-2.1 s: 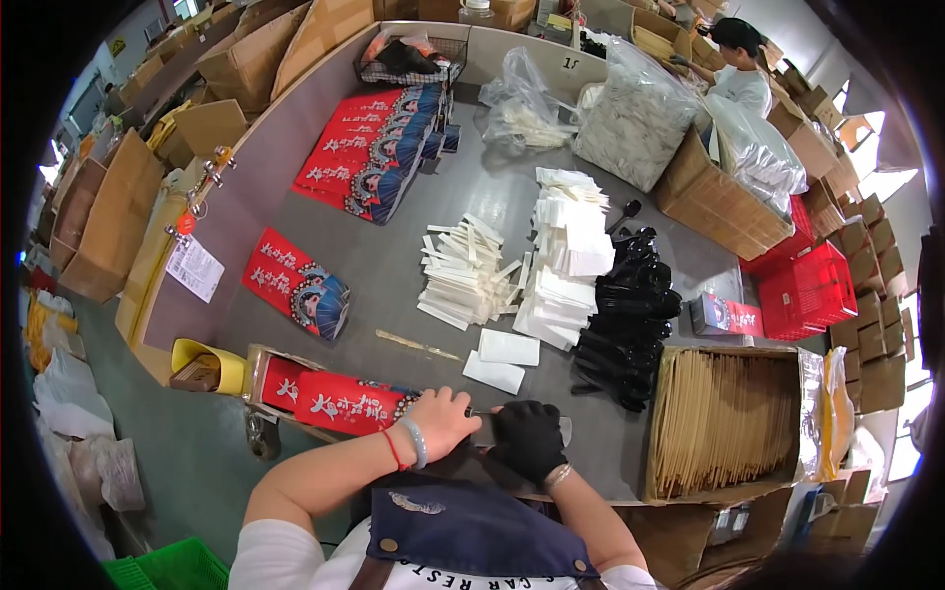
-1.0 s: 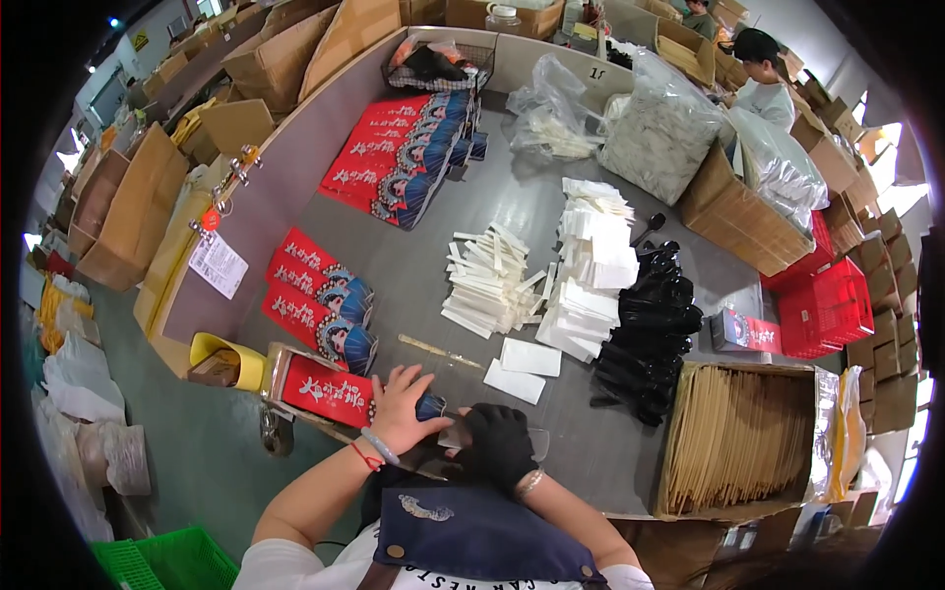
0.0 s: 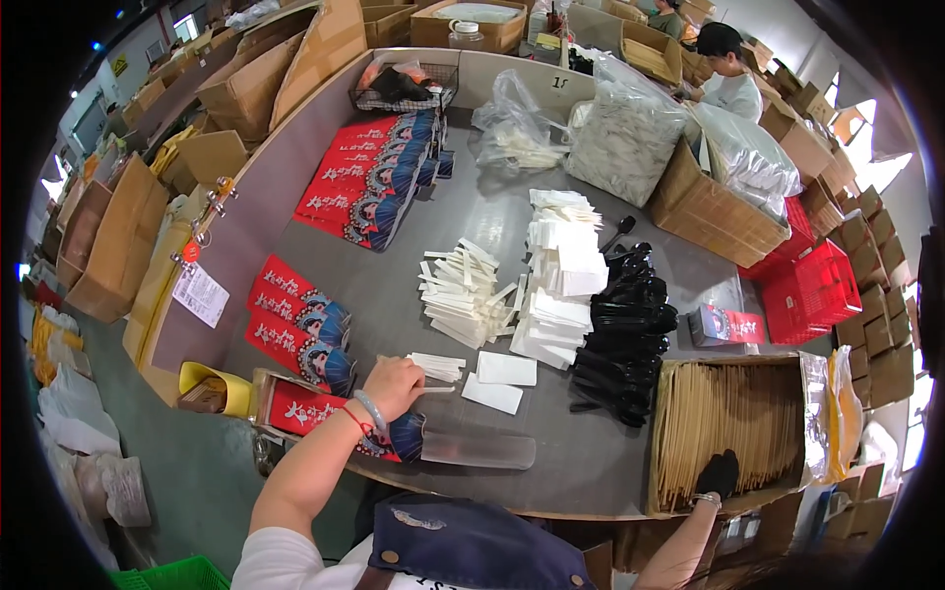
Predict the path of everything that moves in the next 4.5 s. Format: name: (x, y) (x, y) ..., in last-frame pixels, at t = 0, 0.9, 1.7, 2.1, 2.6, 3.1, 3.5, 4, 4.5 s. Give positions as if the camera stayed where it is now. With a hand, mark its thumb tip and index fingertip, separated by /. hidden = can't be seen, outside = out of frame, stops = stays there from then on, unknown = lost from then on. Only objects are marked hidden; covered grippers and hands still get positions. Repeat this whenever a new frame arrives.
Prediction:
red and blue printed pouch: (340, 419) (340, 419) (340, 419) (344, 420) (371, 429) (348, 380) (300, 337) stops
red and blue printed pouch: hidden hidden hidden hidden (290, 410) (290, 410) (342, 421) (340, 412) (342, 405)
flat metal filling guide: (475, 448) (475, 448) (475, 448) (475, 448) (527, 453) (554, 456) (510, 444) (504, 444) (500, 442)
pair of wooden chopsticks: hidden (575, 378) (440, 433) (478, 452) hidden hidden hidden hidden hidden
white folded napkin: (506, 369) (501, 381) (460, 451) (460, 453) hidden hidden hidden hidden hidden
white wrapped toothpick: (431, 389) (493, 388) hidden hidden hidden hidden hidden hidden hidden
left hand: (422, 389)/(419, 389) (482, 394)/(485, 378) (435, 483)/(450, 458) (416, 466)/(422, 425) (452, 467)/(470, 427) (425, 416)/(441, 405) (420, 472)/(435, 429) (425, 468)/(427, 436) (427, 467)/(429, 434)
right hand: (719, 453)/(727, 452) (602, 409)/(608, 404) (485, 448)/(489, 436) (519, 470)/(512, 452) (469, 465)/(475, 448) (518, 460)/(538, 437) (511, 459)/(523, 442) (501, 481)/(521, 441) (503, 474)/(525, 436)

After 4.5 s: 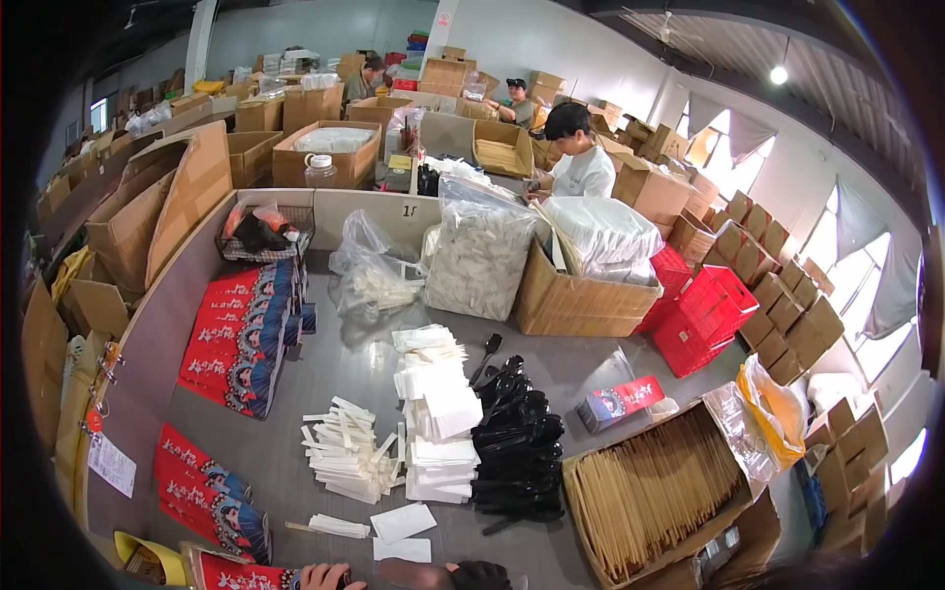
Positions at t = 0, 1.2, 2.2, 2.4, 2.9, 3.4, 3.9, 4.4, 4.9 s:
flat metal filling guide: (431, 577) (438, 589) hidden hidden (423, 579) outside outside outside outside
left hand: outside/(360, 585) outside/(360, 589) outside/(326, 568) outside/(352, 576) (337, 576)/(304, 547) outside/(326, 559) outside/(321, 563) (326, 532)/(325, 518) (321, 530)/(319, 519)
right hand: outside/(453, 566) outside/(457, 577) (450, 589)/(451, 556) outside/(454, 558) outside/(455, 566) outside/(458, 580) outside/(420, 587) (551, 550)/(564, 533) (627, 512)/(639, 505)

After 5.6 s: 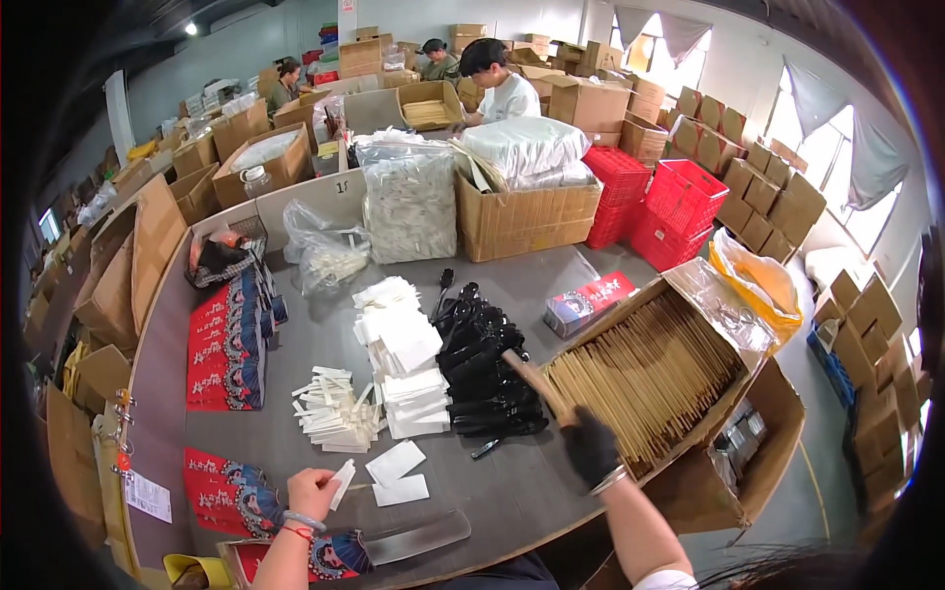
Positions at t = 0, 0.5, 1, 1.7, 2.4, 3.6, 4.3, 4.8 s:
pair of wooden chopsticks: (537, 383) (475, 417) (457, 434) (457, 437) (468, 440) (464, 444) (437, 469) (383, 510)
black plastic spoon: hidden hidden hidden hidden hidden hidden (473, 458) (399, 517)
white folded napkin: (396, 462) (397, 457) (387, 460) (392, 460) (396, 461) (407, 539) (410, 543) (403, 537)
left hand: (339, 483)/(334, 478) (391, 475)/(382, 472) (379, 479)/(372, 456) (382, 473)/(377, 458) (396, 469)/(390, 457) (403, 543)/(402, 541) (410, 556)/(407, 549) (410, 566)/(406, 549)
right hand: (571, 421)/(574, 420) (507, 443)/(508, 428) (502, 441)/(503, 433) (503, 441)/(503, 434) (512, 436)/(511, 430) (510, 437)/(506, 431) (482, 469)/(484, 460) (424, 515)/(421, 502)

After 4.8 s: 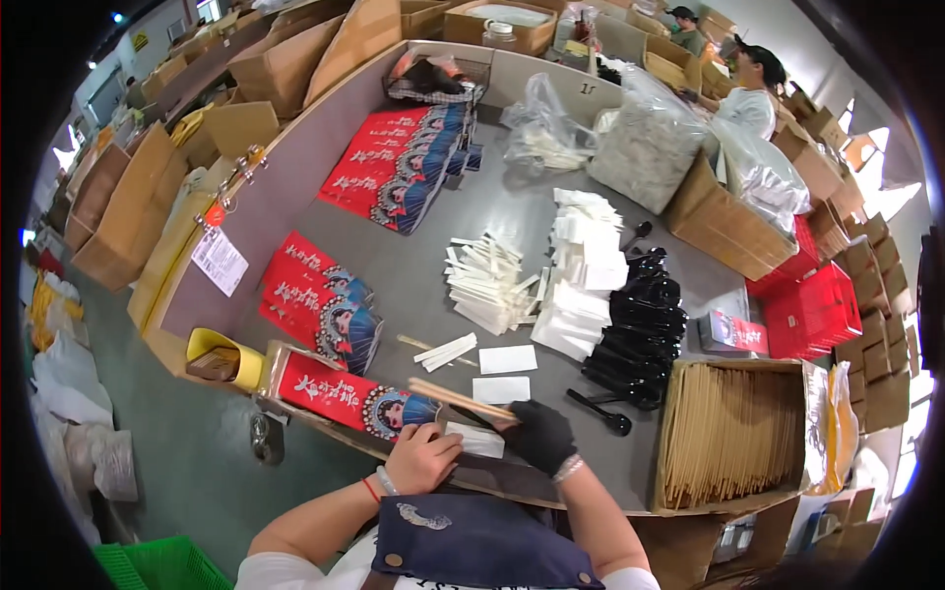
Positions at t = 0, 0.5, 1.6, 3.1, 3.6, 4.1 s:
red and blue printed pouch: (357, 401) (352, 405) (391, 414) (344, 255) stops
flat metal filling guide: (495, 445) (495, 445) (535, 449) (486, 444) stops
pair of wooden chopsticks: (465, 401) (496, 448) hidden hidden hidden hidden
black plastic spoon: (475, 416) (494, 437) hidden hidden hidden hidden
left hand: (450, 466)/(460, 449) (427, 459)/(435, 416) (460, 455)/(483, 427) (429, 365)/(427, 353) (455, 371)/(451, 366) (484, 405)/(482, 387)
right hand: (501, 428)/(504, 414) (546, 465)/(535, 448) (473, 462)/(489, 441) (566, 442)/(582, 420) (710, 465)/(720, 462) (733, 466)/(733, 466)

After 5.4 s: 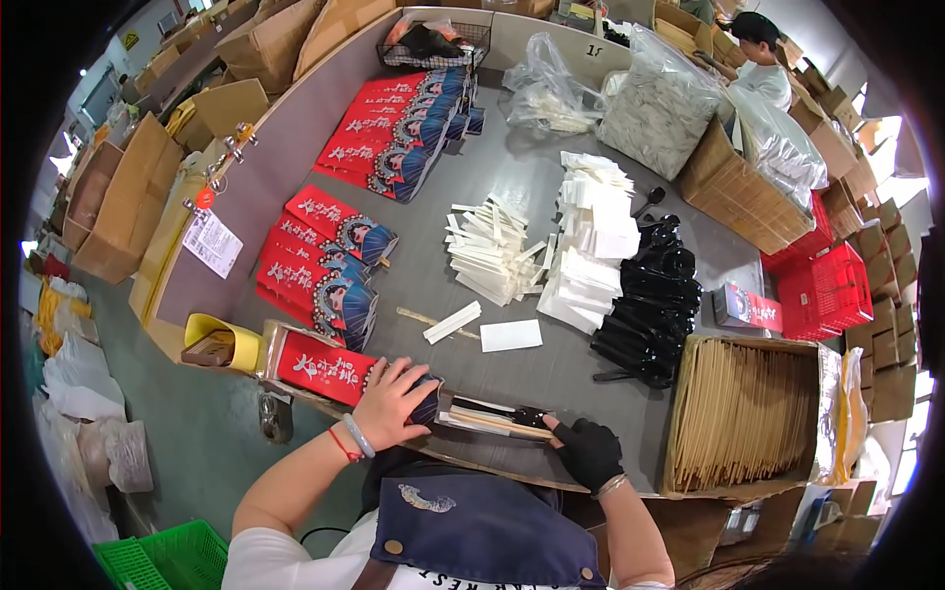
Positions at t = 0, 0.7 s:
red and blue printed pouch: (354, 379) (393, 388)
flat metal filling guide: (492, 422) (544, 423)
left hand: (425, 431)/(433, 386) (464, 434)/(491, 393)
right hand: (552, 443)/(546, 420) (489, 435)/(496, 410)

